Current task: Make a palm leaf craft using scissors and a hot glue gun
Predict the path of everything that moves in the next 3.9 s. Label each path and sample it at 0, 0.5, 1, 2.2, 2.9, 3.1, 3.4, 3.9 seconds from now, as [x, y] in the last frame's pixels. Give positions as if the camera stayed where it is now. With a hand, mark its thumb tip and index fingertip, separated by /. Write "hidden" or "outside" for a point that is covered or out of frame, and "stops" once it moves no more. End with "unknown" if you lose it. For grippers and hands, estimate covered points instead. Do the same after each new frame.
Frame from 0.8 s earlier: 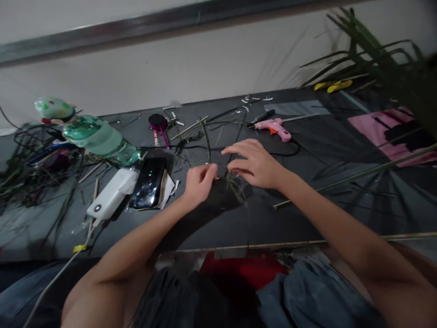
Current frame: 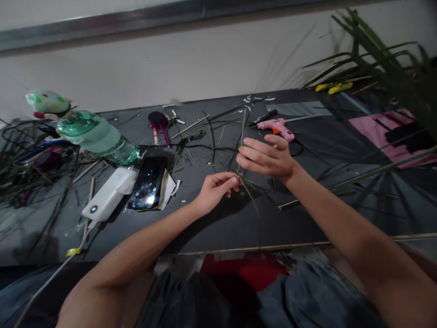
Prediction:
woven palm leaf strip craft: [238, 176] [223, 170] [224, 169] [230, 171] [234, 171] [235, 171] [237, 174] [233, 168]
left hand: [240, 178]/[240, 182] [223, 163]/[224, 167] [220, 164]/[222, 171] [229, 171]/[229, 177] [235, 173]/[234, 177] [238, 173]/[235, 179] [238, 175]/[234, 181] [234, 172]/[229, 178]
right hand: [239, 159]/[232, 162] [227, 177]/[234, 177] [225, 174]/[228, 182] [234, 175]/[234, 178] [235, 167]/[231, 162] [236, 167]/[234, 166] [249, 165]/[248, 165] [269, 130]/[269, 130]

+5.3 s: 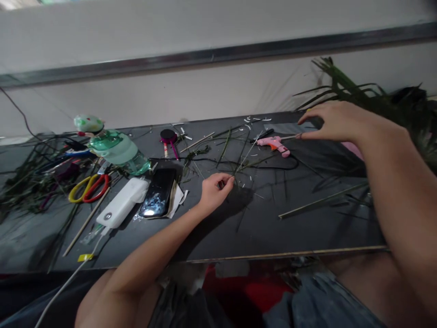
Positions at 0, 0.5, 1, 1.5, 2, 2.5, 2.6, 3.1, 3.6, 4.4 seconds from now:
woven palm leaf strip craft: [235, 175] [230, 175] [231, 174] [235, 174] [237, 177] [237, 178] [237, 178] [238, 179] [238, 178] [227, 170]
left hand: [233, 179]/[233, 184] [228, 175]/[229, 179] [229, 177]/[231, 179] [234, 176]/[232, 177] [239, 177]/[241, 183] [244, 182]/[242, 181] [244, 183]/[243, 182] [241, 179]/[243, 187] [245, 183]/[241, 184] [230, 172]/[229, 177]
right hand: [295, 136]/[300, 121] [277, 77]/[275, 91] [236, 166]/[234, 164] [241, 169]/[240, 168] [245, 169]/[243, 170] [244, 170]/[241, 171] [244, 170]/[241, 170] [243, 172]/[239, 168] [242, 175]/[236, 172] [261, 153]/[256, 151]

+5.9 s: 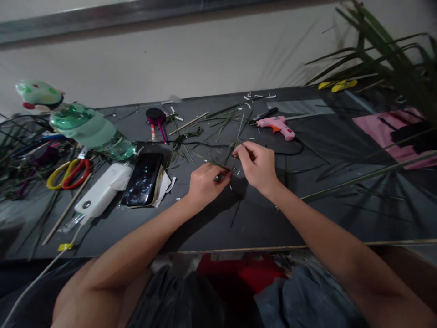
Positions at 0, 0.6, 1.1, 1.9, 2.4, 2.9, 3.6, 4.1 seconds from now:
woven palm leaf strip craft: [228, 166] [229, 165] [231, 164] [231, 164] [229, 156] [228, 162] [225, 163] [224, 161]
left hand: [229, 171]/[226, 174] [226, 170]/[223, 174] [232, 171]/[230, 173] [231, 169]/[227, 173] [226, 163]/[224, 166] [227, 167]/[224, 171] [221, 165]/[219, 169] [219, 163]/[218, 168]
right hand: [239, 147]/[234, 157] [252, 139]/[248, 146] [237, 147]/[233, 153] [233, 167]/[234, 174] [239, 154]/[237, 161] [254, 129]/[244, 133] [257, 134]/[248, 131] [260, 131]/[254, 124]

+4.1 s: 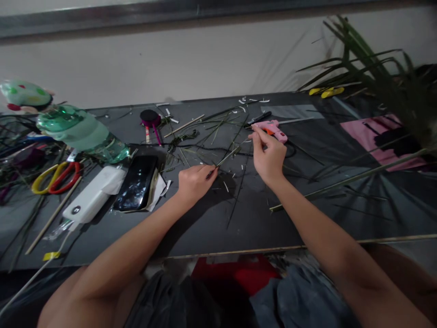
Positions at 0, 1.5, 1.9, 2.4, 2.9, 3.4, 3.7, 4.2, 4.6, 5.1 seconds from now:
woven palm leaf strip craft: [219, 164] [220, 165] [218, 162] [216, 167] [211, 167] [218, 165] [222, 168] [213, 156] [193, 149] [196, 149]
left hand: [214, 166]/[213, 170] [216, 171]/[212, 181] [214, 173]/[216, 179] [209, 174]/[212, 177] [204, 175]/[206, 178] [215, 169]/[215, 174] [219, 170]/[218, 176] [213, 161]/[211, 167] [196, 145]/[195, 149] [198, 147]/[196, 152]
right hand: [254, 135]/[248, 128] [254, 137]/[254, 129] [228, 156]/[226, 156] [223, 168]/[210, 163] [217, 174]/[212, 172] [248, 141]/[239, 150] [256, 137]/[248, 149] [234, 147]/[228, 157] [227, 178]/[236, 189] [253, 184]/[249, 181]

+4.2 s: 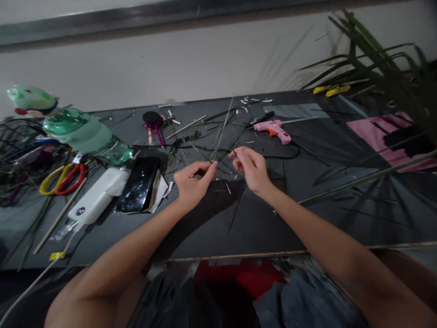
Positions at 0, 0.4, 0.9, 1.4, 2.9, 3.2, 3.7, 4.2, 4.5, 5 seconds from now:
woven palm leaf strip craft: [216, 158] [196, 151] [199, 150] [201, 154] [220, 164] [228, 174] [229, 174] [227, 168] [211, 159] [229, 180]
left hand: [216, 162]/[214, 168] [198, 146]/[198, 150] [201, 148]/[198, 153] [205, 151]/[203, 160] [221, 168]/[219, 172] [232, 179]/[225, 181] [232, 181]/[227, 180] [227, 172]/[227, 174] [213, 164]/[214, 167] [228, 183]/[226, 184]
right hand: [237, 148]/[231, 159] [229, 179]/[239, 191] [256, 186]/[252, 182] [214, 184]/[213, 191] [233, 156]/[230, 143] [235, 141]/[235, 134] [277, 72]/[266, 57] [253, 125]/[245, 115] [272, 109]/[263, 99] [272, 105]/[264, 105]

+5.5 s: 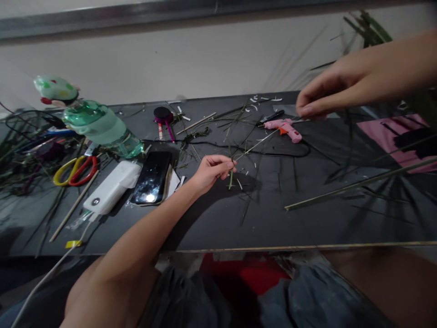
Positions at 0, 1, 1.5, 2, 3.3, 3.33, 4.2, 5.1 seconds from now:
woven palm leaf strip craft: [234, 161] [218, 147] [235, 154] [234, 158] [215, 149] [215, 147] [208, 143] [204, 143]
left hand: [236, 164]/[233, 166] [220, 149]/[218, 149] [235, 161]/[235, 158] [231, 164]/[233, 163] [213, 149]/[214, 148] [212, 148]/[213, 147] [207, 144]/[206, 142] [202, 142]/[201, 140]
right hand: [297, 119]/[298, 118] [315, 103]/[312, 103] [254, 147]/[247, 135] unknown

